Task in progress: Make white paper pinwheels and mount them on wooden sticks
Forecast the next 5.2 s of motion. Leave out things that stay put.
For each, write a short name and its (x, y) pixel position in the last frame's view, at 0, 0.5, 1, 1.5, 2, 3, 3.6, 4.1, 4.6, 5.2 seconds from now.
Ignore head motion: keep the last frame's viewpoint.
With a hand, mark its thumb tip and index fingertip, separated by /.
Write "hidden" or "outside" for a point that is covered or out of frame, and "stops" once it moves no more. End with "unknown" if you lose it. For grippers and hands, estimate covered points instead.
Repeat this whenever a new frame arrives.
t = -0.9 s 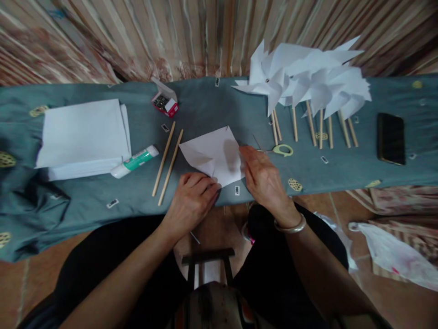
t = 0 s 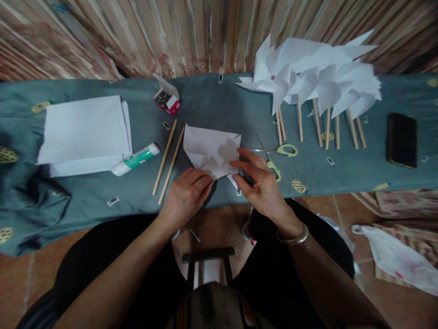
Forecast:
white paper pinwheel sheet: (214, 156) (212, 156) (211, 155) (211, 154) (211, 155) (210, 154) (213, 157) (215, 156) (210, 166) (210, 164)
left hand: (212, 183)/(213, 182) (211, 184)/(212, 174) (207, 185)/(212, 177) (206, 185)/(212, 176) (207, 185)/(211, 177) (206, 184)/(211, 179) (206, 185)/(212, 177) (198, 181)/(205, 175) (199, 181)/(206, 176) (213, 192)/(216, 190)
right hand: (235, 174)/(228, 165) (221, 168)/(219, 170) (219, 166)/(219, 169) (220, 165)/(219, 169) (219, 166)/(218, 168) (216, 171)/(204, 161) (242, 149)/(236, 129) (242, 149)/(235, 136) (241, 168)/(238, 157) (243, 167)/(238, 157)

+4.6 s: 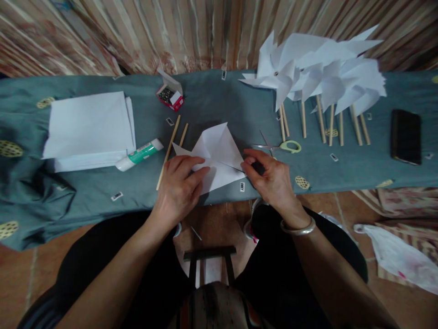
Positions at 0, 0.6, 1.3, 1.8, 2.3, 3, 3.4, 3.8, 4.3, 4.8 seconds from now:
left hand: (202, 176)/(209, 171) (216, 188)/(219, 185) (207, 193)/(210, 190) (209, 196)/(216, 182) (210, 196)/(217, 187) (211, 195)/(216, 187) (211, 195)/(216, 187) (211, 195)/(216, 187) (211, 193)/(215, 188) (210, 193)/(214, 191)
right hand: (245, 164)/(241, 152) (246, 163)/(242, 153) (229, 179)/(226, 177) (221, 173)/(220, 174) (219, 171)/(221, 174) (217, 171)/(218, 173) (217, 170)/(213, 172) (216, 175)/(207, 174) (219, 178)/(202, 168) (216, 179)/(198, 170)

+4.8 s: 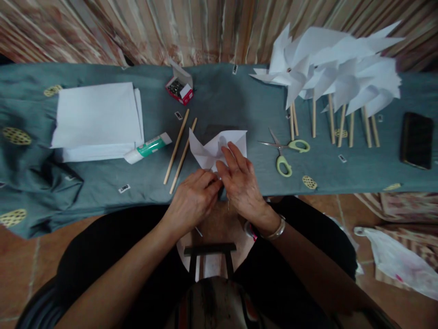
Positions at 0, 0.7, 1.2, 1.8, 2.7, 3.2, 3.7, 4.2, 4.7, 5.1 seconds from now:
white paper pinwheel sheet: (218, 156) (217, 157) (222, 156) (224, 155) (231, 163) (230, 163) (228, 162) stops
left hand: (218, 189)/(221, 187) (218, 189)/(223, 184) (218, 189)/(223, 183) (204, 176)/(212, 172) (230, 193)/(231, 189) (226, 191)/(229, 187) (227, 192)/(228, 190) (228, 193)/(229, 191) stops
right hand: (223, 175)/(206, 165) (233, 173)/(218, 166) (248, 156)/(235, 137) (254, 145)/(248, 133) (268, 171)/(261, 158) (271, 181)/(252, 173) (252, 180)/(245, 172) (249, 176)/(245, 174) (236, 170)/(234, 171) (234, 169)/(233, 170)

